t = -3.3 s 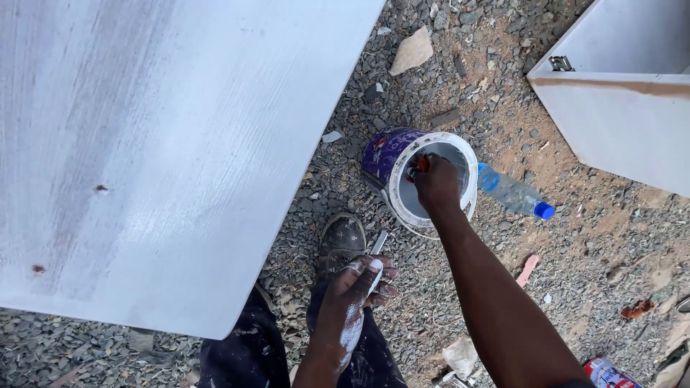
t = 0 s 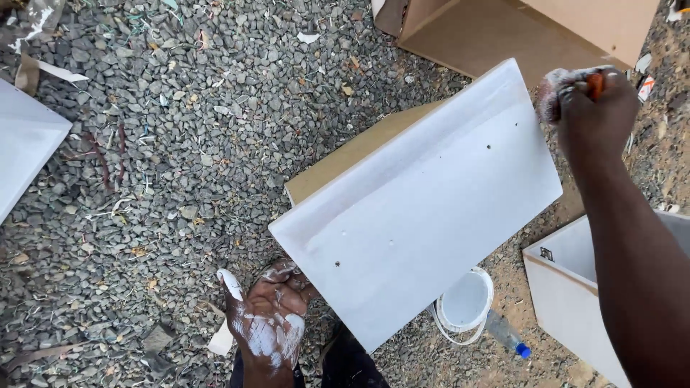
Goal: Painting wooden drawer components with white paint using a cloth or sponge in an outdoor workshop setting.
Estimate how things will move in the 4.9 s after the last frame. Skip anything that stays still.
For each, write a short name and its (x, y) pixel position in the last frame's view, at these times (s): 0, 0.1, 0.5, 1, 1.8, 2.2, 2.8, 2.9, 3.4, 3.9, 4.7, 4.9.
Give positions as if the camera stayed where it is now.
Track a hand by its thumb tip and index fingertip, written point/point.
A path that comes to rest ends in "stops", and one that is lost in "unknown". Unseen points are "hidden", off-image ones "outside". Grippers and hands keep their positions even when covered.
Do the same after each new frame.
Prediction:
paint sponge with orange cloth: (571, 92) (506, 126) (497, 107) (252, 296) (606, 129) (289, 266) (565, 152) (556, 156) (403, 174) (127, 180) (70, 178) (115, 175)
white-fronted wooden drawer: (415, 205) (418, 202) (411, 212) (429, 213) (413, 213) (452, 199) (419, 216) (429, 208) (304, 246) (39, 281) outside (153, 336)
left hand: (225, 281)/(296, 261) (233, 278)/(294, 262) (228, 305)/(283, 312) (258, 279)/(276, 281) (276, 293)/(238, 267) (261, 301)/(285, 290) (263, 290)/(286, 266) (278, 277)/(311, 255) outside outside outside outside
right hand: (579, 94)/(572, 90) (471, 127)/(464, 124) (487, 101)/(505, 103) (292, 281)/(293, 268) (610, 135)/(608, 127) (292, 281)/(292, 266) (586, 147)/(581, 146) (577, 151)/(553, 154) (417, 158)/(406, 163) (130, 159)/(138, 171) (49, 163)/(74, 129) (100, 160)/(127, 132)

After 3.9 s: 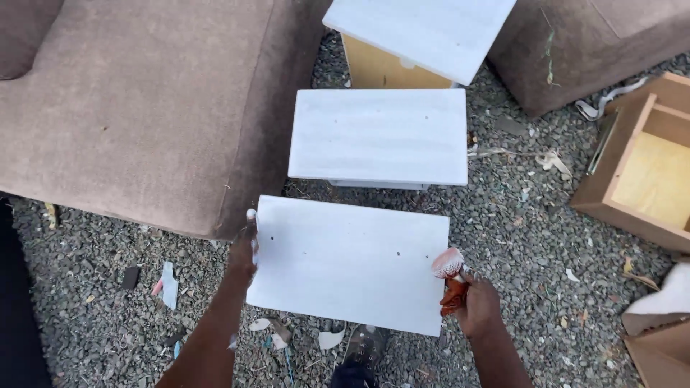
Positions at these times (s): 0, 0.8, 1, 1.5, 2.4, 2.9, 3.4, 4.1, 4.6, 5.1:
paint sponge with orange cloth: (451, 277) (426, 252) (444, 269) (552, 362) (557, 371) outside outside outside outside outside
white-fronted wooden drawer: (350, 264) (338, 238) (299, 218) stops
brown-fronted wooden drawer: (641, 167) (641, 167) (641, 167) (641, 167) (615, 236) (657, 211) outside outside outside outside
left hand: (247, 218)/(254, 227) (259, 206)/(242, 213) (299, 230)/(277, 226) (501, 329)/(479, 326) (564, 268)/(566, 249) (630, 210)/(601, 206) outside/(652, 353) outside outside outside
right hand: (467, 274)/(459, 279) (438, 245)/(447, 240) (457, 263)/(465, 260) (572, 361)/(563, 360) (573, 380)/(562, 373) outside outside outside outside outside

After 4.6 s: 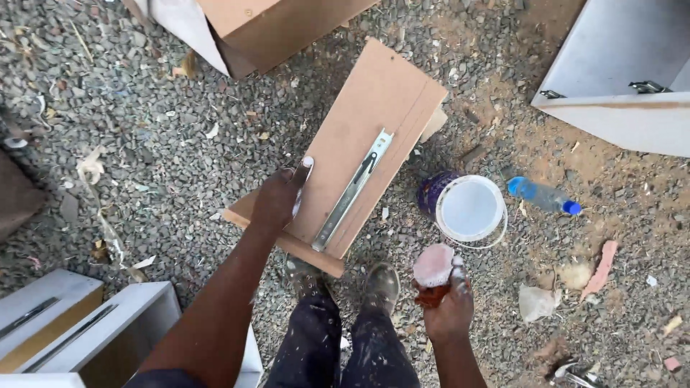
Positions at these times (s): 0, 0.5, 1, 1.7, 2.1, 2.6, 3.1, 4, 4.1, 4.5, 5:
paint sponge with orange cloth: (433, 274) (462, 254) (458, 183) (454, 201) (461, 203) (465, 207) (415, 190) (328, 206) (370, 138) (304, 212) (420, 75)
brown-fronted wooden drawer: (350, 162) (350, 161) (350, 161) (350, 161) (350, 161) (350, 161) (341, 149) (323, 136) (322, 132) (329, 128) (329, 134)
left hand: (304, 168)/(297, 194) (427, 200)/(425, 184) (433, 272)/(421, 264) (414, 249)/(414, 253) (415, 195)/(407, 192) (391, 159)/(411, 167) (283, 171)/(278, 173) (271, 150)/(251, 151) (269, 149)/(252, 153) (270, 145)/(256, 147) (274, 148)/(259, 150)
right hand: (459, 270)/(446, 257) (486, 249)/(478, 247) (456, 182)/(457, 184) (459, 193)/(455, 192) (466, 196)/(467, 197) (472, 199)/(474, 199) (417, 189)/(418, 167) (329, 226)/(325, 207) (372, 152)/(375, 142) (292, 220)/(303, 216) (421, 77)/(428, 72)

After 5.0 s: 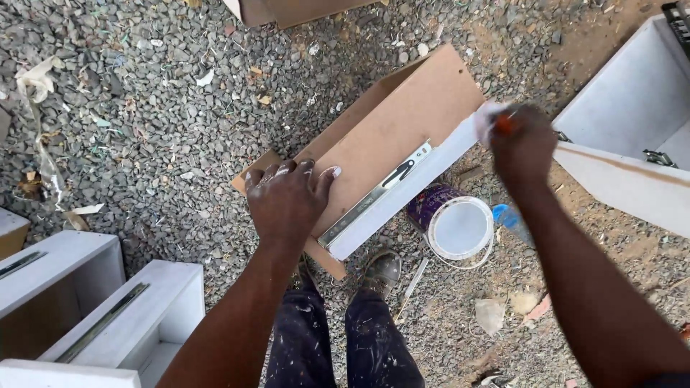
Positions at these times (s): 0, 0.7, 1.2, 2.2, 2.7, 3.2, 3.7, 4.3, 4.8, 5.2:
paint sponge with orange cloth: (493, 123) (409, 209) (445, 115) (445, 145) (425, 132) (440, 112) (394, 154) (417, 111) (432, 75) (320, 182)
brown-fronted wooden drawer: (377, 156) (381, 153) (379, 161) (370, 164) (365, 154) (360, 154) (363, 157) (361, 156) (350, 165) (360, 155)
left hand: (335, 171)/(310, 165) (338, 173)/(312, 167) (322, 171)/(308, 156) (320, 169)/(307, 166) (300, 164)/(289, 153) (293, 173)/(286, 146) (291, 173)/(290, 146) (294, 181)/(289, 151) (292, 185)/(283, 159) (296, 181)/(284, 153)
right hand: (493, 126)/(502, 123) (405, 216)/(409, 205) (444, 122)/(445, 113) (455, 138)/(456, 132) (430, 141)/(425, 137) (460, 119)/(447, 111) (409, 165)/(409, 159) (426, 125)/(428, 123) (439, 83)/(442, 78) (328, 188)/(328, 182)

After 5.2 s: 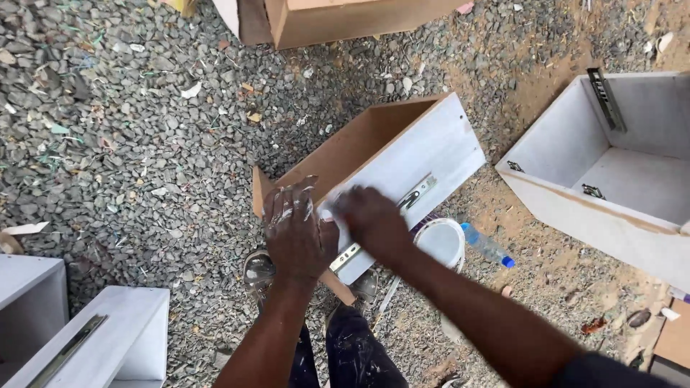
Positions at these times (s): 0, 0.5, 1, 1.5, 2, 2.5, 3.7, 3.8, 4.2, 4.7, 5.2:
paint sponge with orange cloth: (335, 209) (493, 145) (382, 159) (404, 248) (459, 251) (445, 239) (486, 268) (473, 261) (338, 273) (346, 278) (353, 263)
brown-fronted wooden drawer: (377, 183) (379, 182) (382, 187) (393, 196) (395, 230) (395, 230) (395, 230) (395, 230) (391, 209) (380, 210) (383, 206)
left hand: (329, 214)/(315, 184) (337, 208)/(326, 183) (340, 213)/(323, 186) (332, 231)/(317, 210) (439, 317)/(438, 304) (433, 301)/(421, 292) (462, 336)/(449, 351) (457, 348)/(448, 353) (286, 270)/(265, 247) (276, 263)/(260, 234) (277, 255)/(261, 230)
right hand: (344, 216)/(343, 209) (490, 155)/(498, 141) (374, 178)/(387, 166) (406, 248)/(409, 235) (459, 260)/(461, 249) (445, 241)/(445, 236) (502, 264)/(477, 242) (483, 265)/(470, 219) (352, 299)/(340, 282) (354, 296)/(353, 289) (374, 288)/(357, 274)

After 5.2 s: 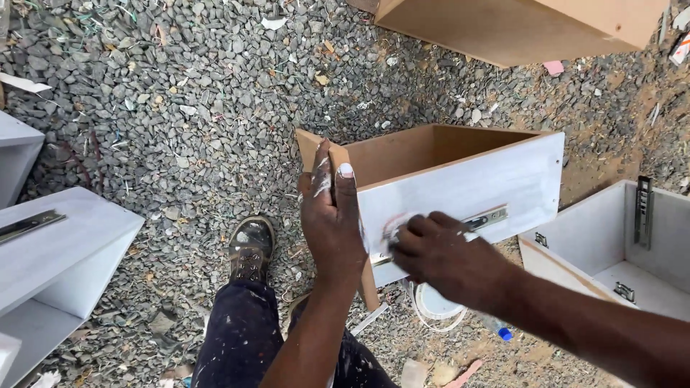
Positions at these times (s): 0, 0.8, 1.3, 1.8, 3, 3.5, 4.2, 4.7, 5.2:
paint sponge with orange cloth: (397, 237) (608, 175) (571, 175) (518, 151) (450, 164) (412, 190) (452, 152) (387, 230) (592, 169)
brown-fronted wooden drawer: (442, 194) (441, 198) (436, 203) (432, 200) (408, 197) (421, 189) (436, 205) (449, 191) (449, 207)
left hand: (344, 173)/(328, 143) (356, 174)/(337, 148) (334, 188)/(330, 157) (358, 181)/(335, 156) (345, 182)/(325, 166) (346, 180)/(331, 166) (355, 178)/(341, 165) (350, 177)/(336, 163) (383, 181)/(359, 174)
right hand: (411, 274)/(397, 251) (606, 191)/(621, 170) (568, 188)/(585, 182) (521, 161)/(527, 155) (455, 165)/(453, 167) (428, 219)/(403, 192) (450, 161)/(455, 164) (387, 262)/(384, 227) (597, 181)/(601, 167)

